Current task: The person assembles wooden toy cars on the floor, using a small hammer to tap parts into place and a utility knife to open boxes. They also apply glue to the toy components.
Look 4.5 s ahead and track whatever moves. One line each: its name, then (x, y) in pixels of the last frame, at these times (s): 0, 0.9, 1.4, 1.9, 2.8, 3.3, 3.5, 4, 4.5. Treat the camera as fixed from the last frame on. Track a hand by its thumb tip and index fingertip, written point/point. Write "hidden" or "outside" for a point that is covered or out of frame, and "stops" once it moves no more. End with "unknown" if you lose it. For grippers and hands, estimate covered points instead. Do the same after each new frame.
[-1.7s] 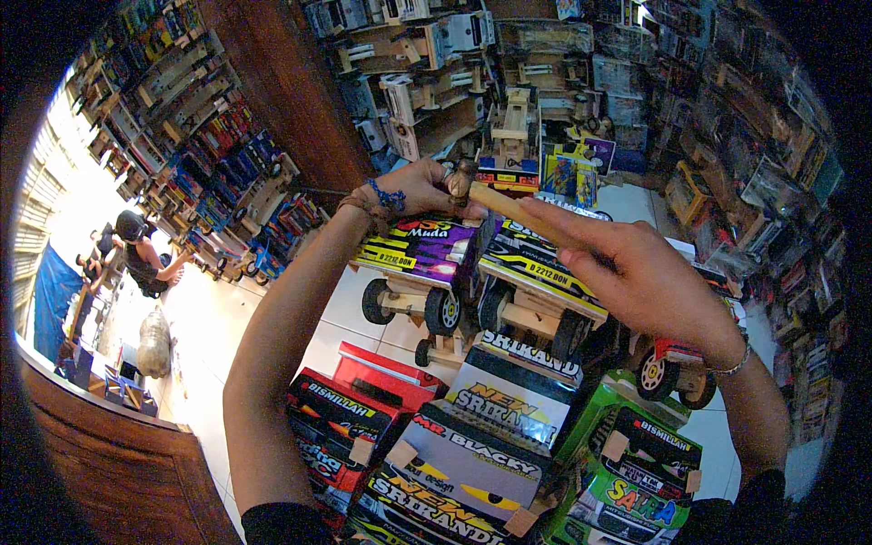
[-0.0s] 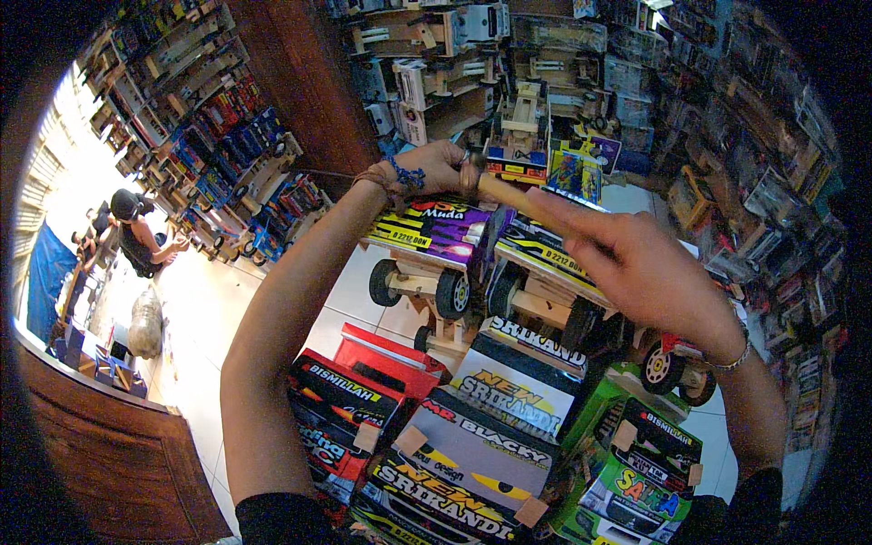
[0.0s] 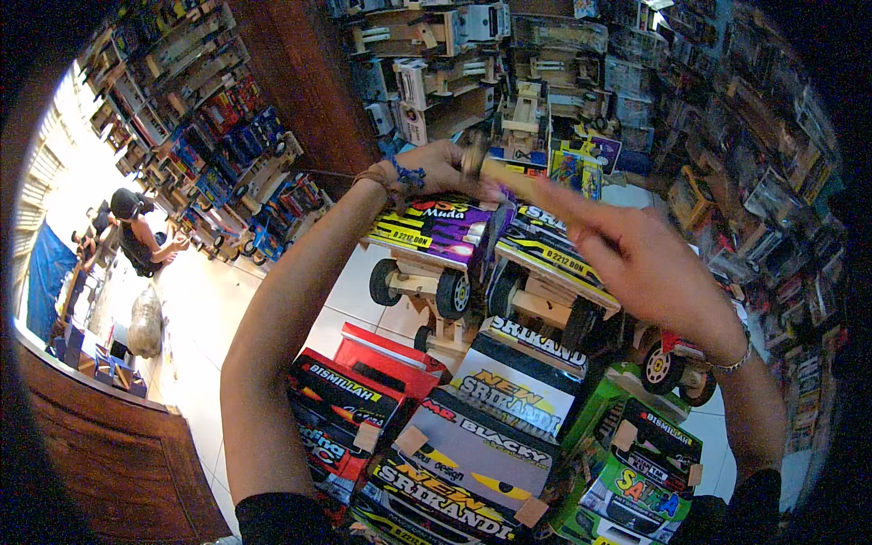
small wooden-handled hammer: (526, 187) (513, 203) (579, 185) (718, 385) hidden hidden (522, 493) (490, 511) (507, 522)
left hand: (482, 202)/(485, 196) (475, 193)/(479, 192) (485, 188)/(480, 190) (469, 148)/(456, 158) outside outside outside outside outside
right hand: (578, 233)/(542, 186) (560, 230)/(526, 181) (618, 248)/(595, 185) (704, 457)/(743, 364) (590, 484)/(592, 473) (547, 496)/(538, 484) (528, 502)/(515, 491) (526, 518)/(514, 507) outside/(581, 542)

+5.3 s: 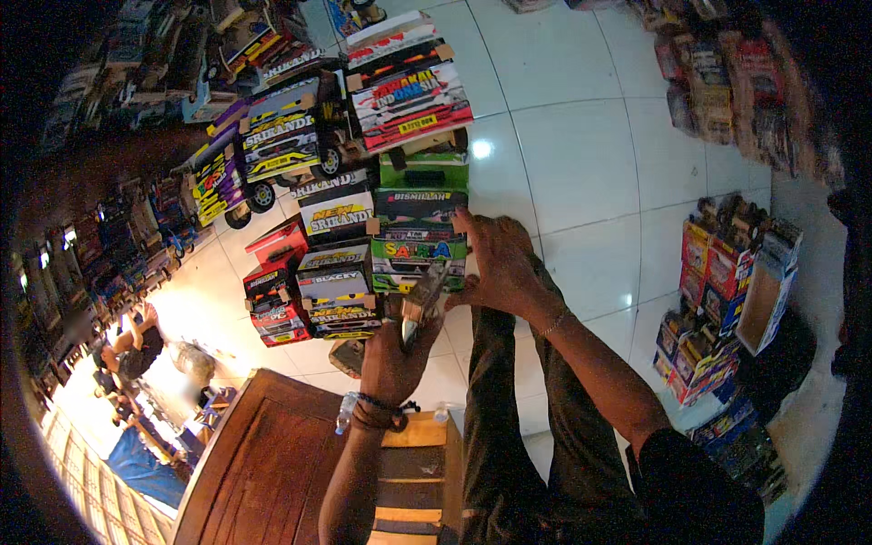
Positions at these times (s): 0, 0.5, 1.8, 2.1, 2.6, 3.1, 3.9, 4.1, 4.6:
metal staple gun: (422, 302) (437, 276) (431, 267) (431, 270) (429, 269) (419, 272) (334, 296) (340, 285) (339, 275)
left hand: (436, 325)/(411, 309) (432, 301)/(399, 289) (424, 289)/(389, 277) (427, 288)/(388, 284) (430, 285)/(389, 287) (415, 296)/(385, 266) (350, 302)/(329, 298) (352, 296)/(332, 286) (337, 286)/(322, 270)
right hand: (448, 310)/(464, 213) (440, 305)/(459, 217) (427, 310)/(446, 225) (427, 311)/(444, 228) (425, 313)/(444, 226) (423, 311)/(441, 226) (385, 299)/(358, 222) (385, 299)/(358, 225) (383, 298)/(354, 229)

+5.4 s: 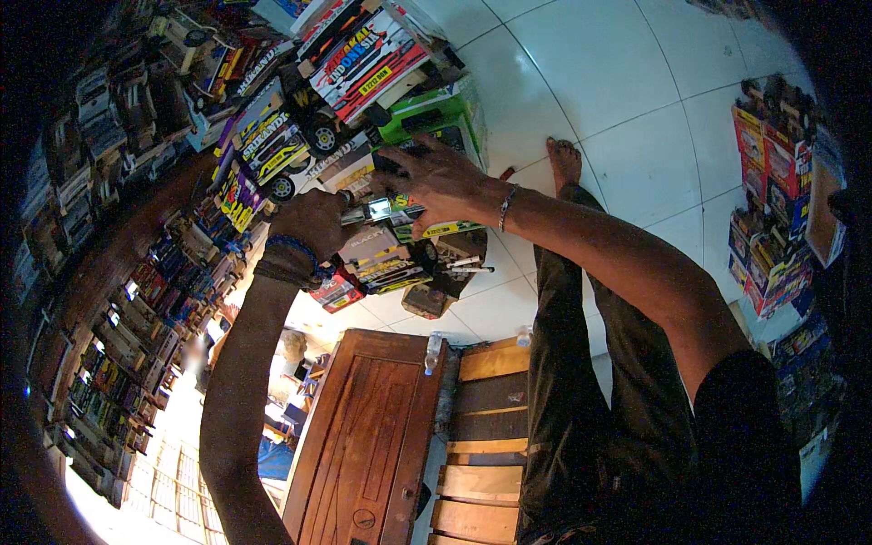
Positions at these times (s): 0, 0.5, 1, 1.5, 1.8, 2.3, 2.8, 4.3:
metal staple gun: (368, 211) (369, 206) (370, 206) (359, 202) (323, 233) (348, 97) (376, 74) (383, 68)
left hand: (351, 225)/(338, 211) (363, 222)/(335, 208) (367, 220)/(339, 200) (358, 222)/(334, 203) (335, 244)/(311, 233) (374, 99)/(350, 110) (397, 78)/(375, 98) (399, 64)/(378, 93)
right hand: (422, 231)/(376, 177) (421, 238)/(380, 177) (421, 229)/(376, 177) (426, 231)/(378, 166) (424, 231)/(377, 155) (430, 93)/outside (427, 98)/(378, 9) (427, 103)/(387, 19)

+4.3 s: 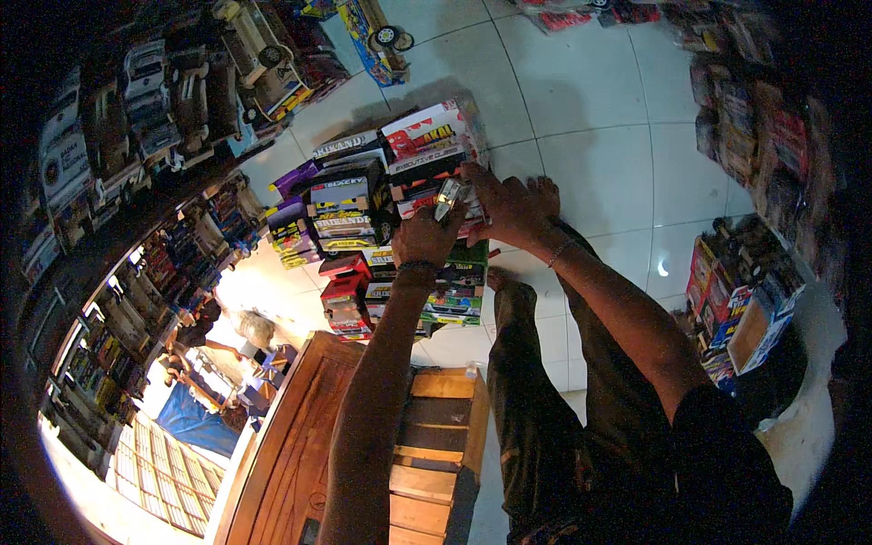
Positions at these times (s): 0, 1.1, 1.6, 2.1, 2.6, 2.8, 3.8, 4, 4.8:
metal staple gun: (447, 199) (386, 234) (382, 224) (382, 210) (382, 209) (381, 209) (324, 252) (331, 241) (347, 227)
left hand: (463, 210)/(435, 212) (388, 239)/(372, 227) (380, 235)/(361, 221) (377, 225)/(359, 203) (383, 224)/(356, 204) (377, 225)/(354, 206) (332, 262)/(318, 258) (343, 254)/(328, 243) (358, 245)/(340, 235)
right hand: (472, 247)/(465, 166) (449, 252)/(401, 182) (447, 255)/(399, 188) (443, 249)/(400, 187) (442, 251)/(396, 191) (444, 251)/(398, 191) (438, 246)/(401, 170) (412, 248)/(383, 174) (386, 250)/(361, 183)

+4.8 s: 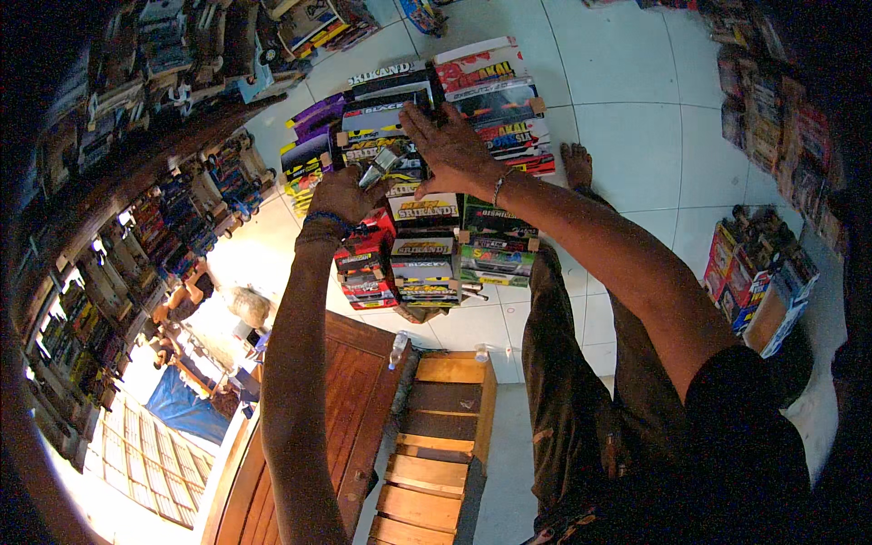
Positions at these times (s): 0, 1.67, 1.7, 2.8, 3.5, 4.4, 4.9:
metal staple gun: (380, 166) (383, 155) (385, 155) (427, 124) (343, 195) (340, 180) (330, 166)
left hand: (393, 186)/(369, 178) (402, 172)/(377, 178) (402, 171)/(376, 179) (421, 164)/(410, 159) (356, 203)/(344, 207) (335, 191)/(322, 184) (321, 178)/(309, 162)
right hand: (424, 195)/(405, 113) (425, 194)/(406, 113) (425, 195)/(407, 114) (448, 172)/(415, 110) (406, 193)/(370, 111) (387, 201)/(351, 126) (384, 205)/(351, 129)

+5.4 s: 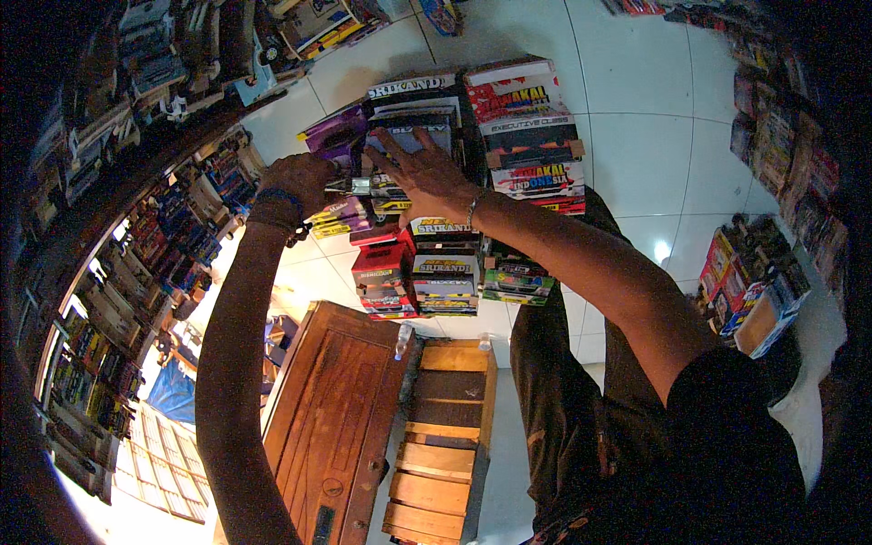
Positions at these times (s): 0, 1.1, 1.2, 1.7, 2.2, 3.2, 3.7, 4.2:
metal staple gun: (350, 185) (343, 185) (345, 186) (344, 187) (348, 189) (367, 259) (455, 305) (502, 318)
left hand: (344, 200)/(327, 180) (355, 197)/(334, 183) (355, 200)/(333, 186) (362, 201)/(336, 183) (365, 197)/(341, 191) (379, 263)/(365, 268) (466, 319)/(452, 320) (512, 330)/(499, 330)
right hand: (405, 227)/(369, 151) (402, 220)/(365, 151) (401, 220)/(365, 150) (404, 220)/(362, 154) (404, 222)/(367, 152) (410, 217)/(367, 147) (391, 197)/(367, 141) (378, 165)/(375, 146)

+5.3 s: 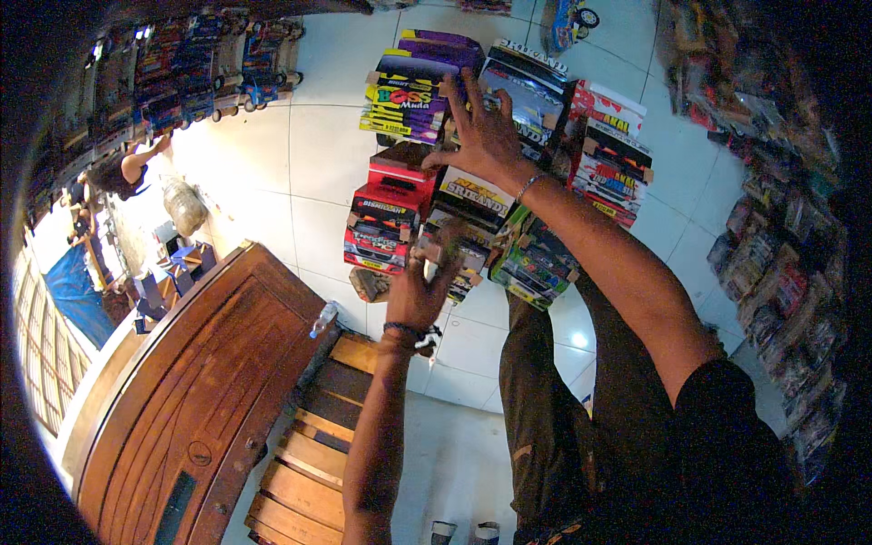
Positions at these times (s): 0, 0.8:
metal staple gun: (436, 253) (388, 120)
left hand: (451, 267)/(430, 268) (398, 137)/(364, 126)

